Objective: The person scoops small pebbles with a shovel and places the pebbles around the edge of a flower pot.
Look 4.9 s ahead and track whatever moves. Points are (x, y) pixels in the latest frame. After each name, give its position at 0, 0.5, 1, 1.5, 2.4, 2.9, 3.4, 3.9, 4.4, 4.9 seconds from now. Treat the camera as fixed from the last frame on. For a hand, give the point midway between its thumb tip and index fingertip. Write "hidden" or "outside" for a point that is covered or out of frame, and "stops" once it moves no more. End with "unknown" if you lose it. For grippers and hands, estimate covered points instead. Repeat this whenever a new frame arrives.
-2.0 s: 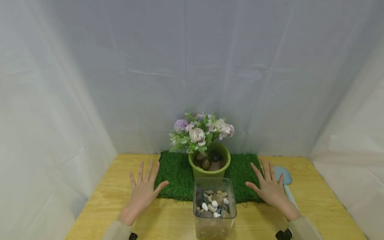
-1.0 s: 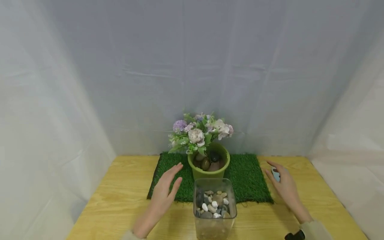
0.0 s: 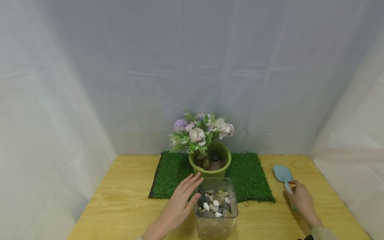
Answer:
light blue shovel: (286, 183) (286, 182) (290, 182) (291, 180) (278, 168) (261, 166) (246, 170) (232, 179) (223, 186) (223, 189)
right hand: (279, 184) (283, 189) (290, 189) (295, 188) (282, 172) (268, 163) (254, 162) (243, 166) (238, 171) (232, 177)

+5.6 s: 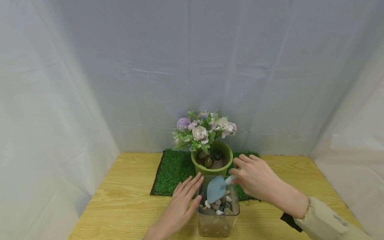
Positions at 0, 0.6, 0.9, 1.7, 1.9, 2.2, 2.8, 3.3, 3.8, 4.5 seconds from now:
light blue shovel: (224, 184) (221, 183) (220, 183) (221, 185) (222, 186) (224, 187) (221, 185) (218, 184) (221, 186) (215, 184)
right hand: (227, 177) (222, 178) (220, 178) (221, 178) (222, 179) (225, 180) (220, 178) (218, 176) (222, 177) (214, 176)

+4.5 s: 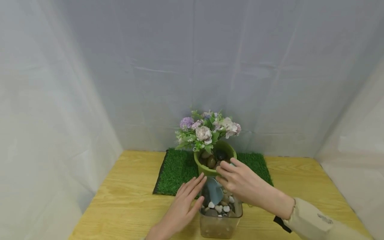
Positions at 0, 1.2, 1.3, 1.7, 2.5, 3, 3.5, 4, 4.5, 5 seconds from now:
light blue shovel: (218, 185) (224, 190) (226, 192) (228, 196) (232, 197) (229, 197) (232, 196) (238, 196) (240, 195) (241, 194)
large dark gray pebble: (206, 199) (206, 207) (206, 207) (206, 208) (210, 209) (210, 209) (211, 206) (217, 202) (221, 196) (221, 193)
right hand: (217, 177) (226, 184) (228, 185) (230, 188) (234, 189) (230, 189) (234, 188) (242, 189) (246, 191) (250, 191)

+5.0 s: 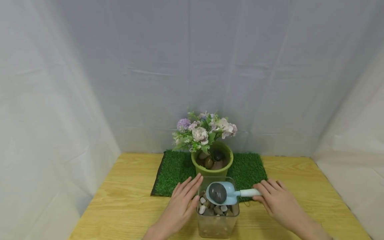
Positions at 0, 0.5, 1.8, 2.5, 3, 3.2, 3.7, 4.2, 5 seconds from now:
light blue shovel: (237, 193) (237, 192) (236, 163) (232, 159) (230, 159) (228, 160) (223, 162) (223, 161) (233, 161)
large dark gray pebble: (217, 193) (217, 192) (219, 162) (214, 160) (212, 161) (210, 162) (203, 164) stops
right hand: (246, 190) (245, 191) (244, 161) (238, 158) (235, 157) (233, 157) (229, 159) (228, 157) (239, 159)

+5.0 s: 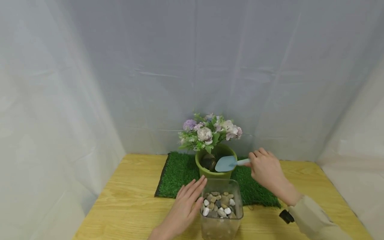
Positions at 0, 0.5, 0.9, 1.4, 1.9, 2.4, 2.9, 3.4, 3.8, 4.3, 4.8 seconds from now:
light blue shovel: (236, 163) (250, 164) (255, 170) (249, 174) (240, 179) (233, 183) (231, 186) (232, 186) (232, 189) (229, 190) (235, 189)
tan pebble: (225, 200) (225, 200) (225, 200) (225, 200) (225, 200) (225, 200) (225, 200) (222, 201) (218, 200) (211, 200) (215, 195)
right hand: (242, 161) (258, 163) (265, 168) (257, 167) (244, 170) (234, 172) (228, 172) (232, 173) (235, 179) (235, 180) (242, 182)

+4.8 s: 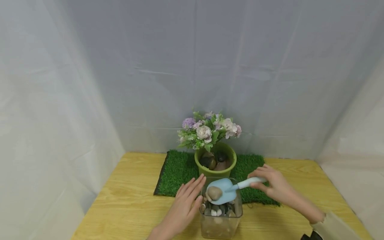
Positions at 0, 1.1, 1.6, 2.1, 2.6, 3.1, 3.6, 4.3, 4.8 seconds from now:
light blue shovel: (235, 187) (246, 169) (247, 156) (239, 153) (234, 150) (238, 147) (251, 156) (257, 162) (247, 167)
tan pebble: (214, 193) (226, 169) (228, 157) (223, 158) (217, 164) (216, 168) stops
right hand: (241, 180) (254, 166) (252, 152) (243, 147) (237, 143) (242, 141) (257, 153) (265, 159) (255, 162)

